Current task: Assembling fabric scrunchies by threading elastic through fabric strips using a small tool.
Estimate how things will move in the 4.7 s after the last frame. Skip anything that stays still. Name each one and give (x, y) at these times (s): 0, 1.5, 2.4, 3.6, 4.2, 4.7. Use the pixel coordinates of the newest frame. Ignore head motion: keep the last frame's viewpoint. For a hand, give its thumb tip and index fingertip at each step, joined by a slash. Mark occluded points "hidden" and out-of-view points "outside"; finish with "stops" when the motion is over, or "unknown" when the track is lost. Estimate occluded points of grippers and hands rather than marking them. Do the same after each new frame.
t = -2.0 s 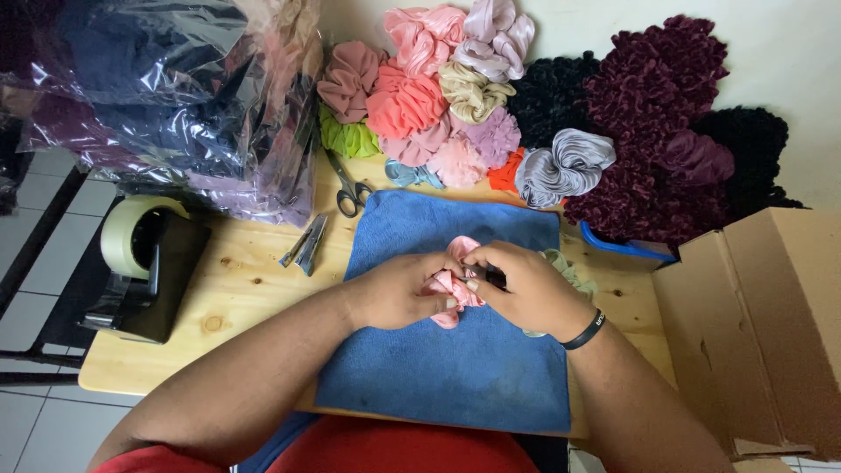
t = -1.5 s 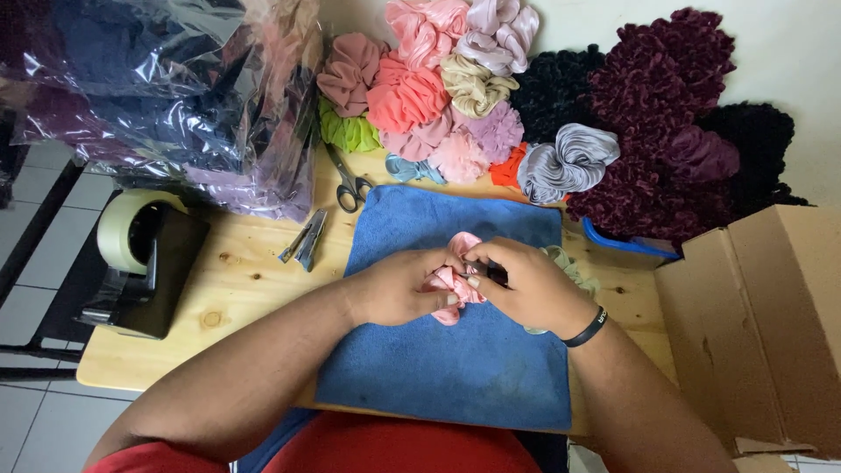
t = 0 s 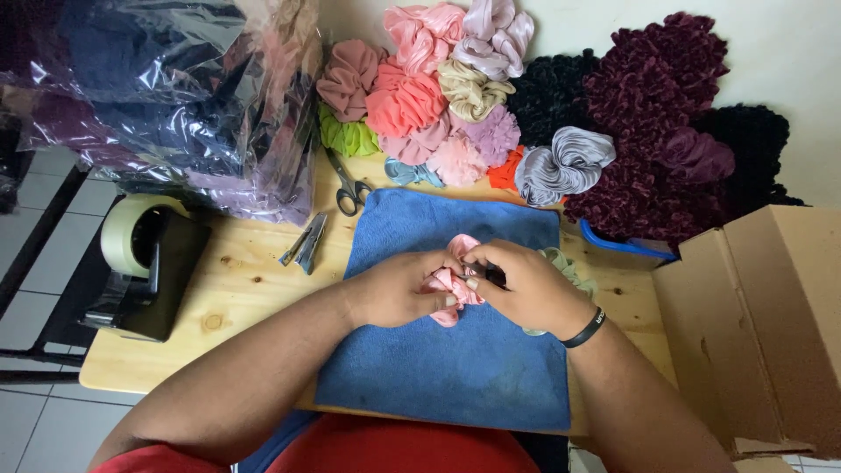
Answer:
pink satin scrunchie: (456, 282) (460, 277) (459, 278) (429, 227) (434, 219) (433, 222)
small black thread snips: (488, 273) (501, 260) (499, 264) (478, 289) (487, 287) (510, 267)
left hand: (458, 300)/(464, 278) (456, 297)/(464, 272) (468, 310)/(470, 268) (425, 240)/(426, 211) (436, 241)/(446, 230) (444, 255)/(446, 221)
right hand: (470, 280)/(468, 262) (484, 253)/(479, 262) (482, 261)/(466, 263) (465, 291)/(452, 283) (478, 280)/(464, 292) (506, 258)/(493, 279)

